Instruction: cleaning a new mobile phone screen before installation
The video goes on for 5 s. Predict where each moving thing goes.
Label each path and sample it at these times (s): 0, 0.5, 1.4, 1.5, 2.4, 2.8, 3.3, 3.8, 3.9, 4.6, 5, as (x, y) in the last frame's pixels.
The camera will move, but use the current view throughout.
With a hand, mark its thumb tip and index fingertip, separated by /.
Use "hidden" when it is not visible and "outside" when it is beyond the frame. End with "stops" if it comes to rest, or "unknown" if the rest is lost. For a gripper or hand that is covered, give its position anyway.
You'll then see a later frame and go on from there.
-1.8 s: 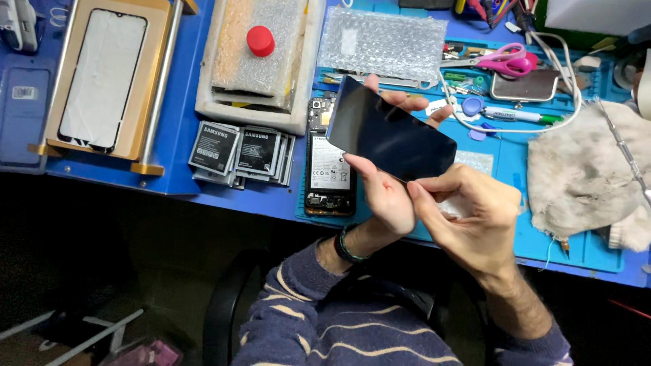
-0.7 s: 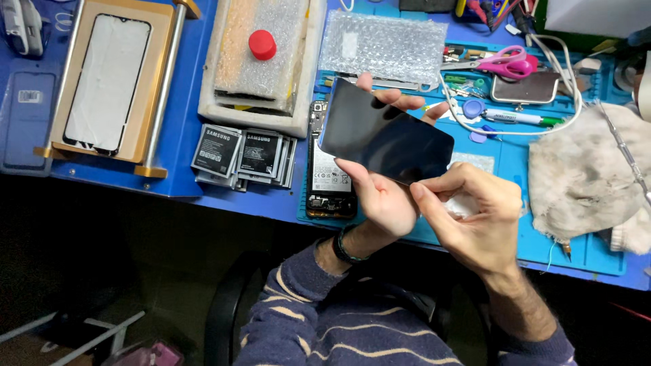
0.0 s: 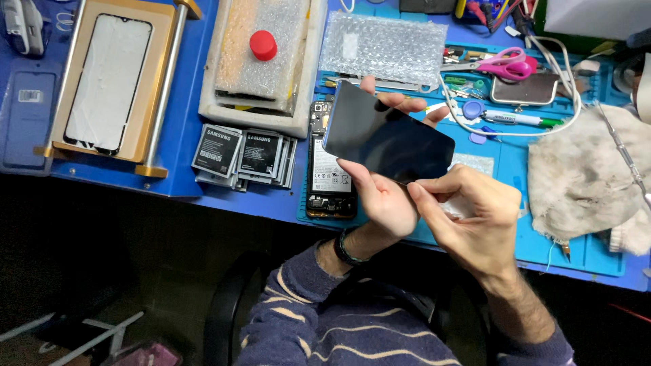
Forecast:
black phone screen: (389, 135) (391, 131) (418, 152) (408, 143) (427, 152) (425, 145) (435, 167) (418, 154) (419, 156) (413, 151) (389, 128)
small white wipe: (458, 206) (488, 217) (477, 191) (547, 198) (491, 201) (431, 182) (443, 143) (400, 171) (404, 174) (396, 150) (381, 196)
left hand: (364, 167)/(349, 148) (341, 125)/(396, 70) (347, 122)/(427, 76) (341, 114)/(423, 70) (386, 113)/(461, 103) (382, 113)/(459, 99) (408, 131)/(466, 122) (386, 124)/(438, 93) (401, 132)/(428, 90) (380, 116)/(401, 69) (384, 117)/(398, 71)
right hand: (408, 181)/(417, 187) (438, 189)/(435, 187) (495, 176)/(494, 158) (523, 166)/(532, 156) (535, 191)/(542, 176) (427, 197)/(408, 187) (439, 140)/(426, 116) (432, 182)/(403, 169) (437, 148)/(413, 129) (431, 155)/(404, 132) (426, 153)/(400, 135)

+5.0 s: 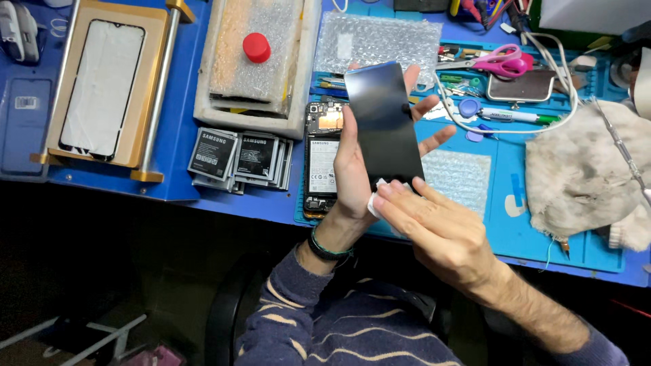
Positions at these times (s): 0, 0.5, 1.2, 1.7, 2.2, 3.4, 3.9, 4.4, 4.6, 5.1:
black phone screen: (386, 130) (389, 133) (378, 119) (386, 138) (379, 139) (394, 158) (404, 171) (409, 184) (414, 187) (416, 195)
small white wipe: (378, 198) (395, 159) (382, 192) (403, 164) (393, 152) (492, 210) (469, 183) (472, 144) (483, 139) (473, 164)
left hand: (379, 119)/(394, 72) (339, 96)/(362, 46) (329, 99)/(346, 52) (359, 129)/(418, 86) (355, 139)/(376, 104) (400, 136)/(397, 133) (417, 154)/(400, 136) (428, 169)/(411, 142) (430, 169)/(416, 143) (412, 135)/(412, 147)
right hand: (422, 155)/(396, 137) (414, 200)/(384, 182) (422, 206)/(399, 182) (436, 154)/(407, 137) (421, 138)/(394, 114) (432, 186)/(434, 183) (434, 161)/(441, 167) (442, 144)/(448, 155) (445, 141)/(452, 152) (437, 168)/(446, 174)

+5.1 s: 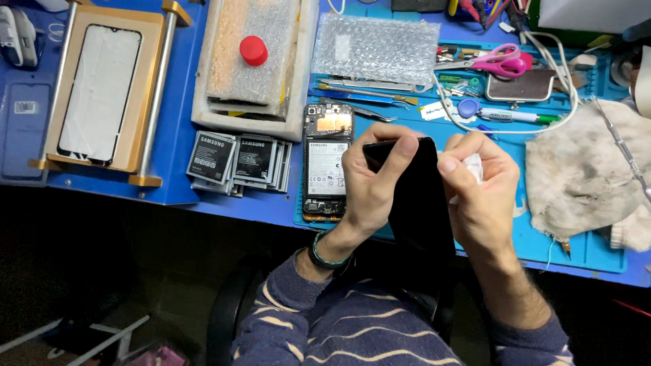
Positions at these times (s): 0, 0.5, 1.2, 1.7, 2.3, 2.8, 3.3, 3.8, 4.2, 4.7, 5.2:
black phone screen: (414, 199) (419, 206) (423, 210) (420, 199) (418, 208) (425, 210) (432, 205) (427, 207) (430, 205) (426, 206) (406, 183)
small white wipe: (472, 168) (478, 181) (482, 163) (471, 171) (470, 178) (479, 164) (486, 156) (483, 177) (487, 165) (481, 175) (473, 217)
left hand: (409, 139)/(410, 150) (420, 153)/(408, 170) (421, 145)/(412, 163) (425, 140)/(418, 157) (431, 142)/(426, 157) (435, 139)/(429, 156) (440, 139)/(431, 157) (449, 145)/(437, 161) (433, 135)/(424, 155) (428, 130)/(422, 149) (401, 121)/(398, 141)
right hand: (436, 171)/(445, 177) (440, 162)/(448, 170) (441, 159)/(450, 170) (443, 138)/(450, 151) (447, 146)/(453, 159) (452, 163)/(460, 178) (459, 163)/(464, 178) (465, 150)/(472, 171) (448, 187)/(458, 203) (450, 176)/(457, 191) (442, 190)/(447, 200)

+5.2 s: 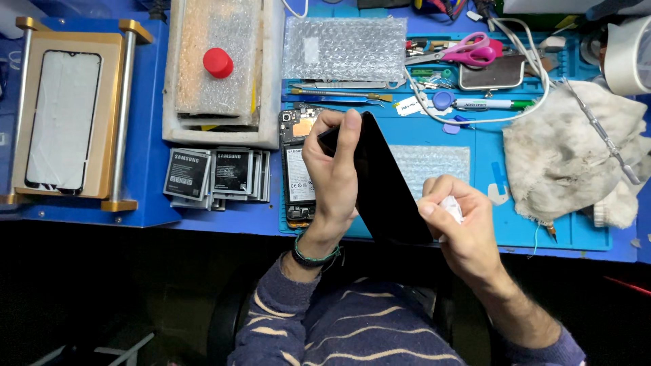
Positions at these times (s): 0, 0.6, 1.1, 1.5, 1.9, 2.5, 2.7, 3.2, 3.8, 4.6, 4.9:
black phone screen: (379, 181) (386, 185) (384, 189) (394, 193) (394, 193) (378, 184) (368, 176) (383, 185) (379, 182) (399, 198) (396, 199)
small white wipe: (451, 208) (447, 195) (444, 188) (442, 169) (442, 165) (444, 189) (451, 207) (441, 176) (438, 173) (441, 148) (440, 158)
left hand: (367, 119)/(367, 139) (366, 117)/(368, 136) (346, 112)/(349, 133) (372, 125)/(373, 142) (390, 135)/(386, 146) (333, 107)/(338, 128) (358, 120)/(359, 134) (357, 118)/(360, 134) (345, 121)/(349, 137) (379, 137)/(375, 152) (386, 137)/(381, 151)
right hand: (417, 184)/(424, 194) (414, 178)/(424, 189) (413, 188)/(422, 198) (412, 162)/(424, 174) (412, 141)/(425, 159) (415, 203)/(427, 211) (411, 175)/(418, 184) (412, 171)/(424, 181) (407, 171)/(420, 185) (404, 152)/(417, 164) (407, 147)/(419, 160)

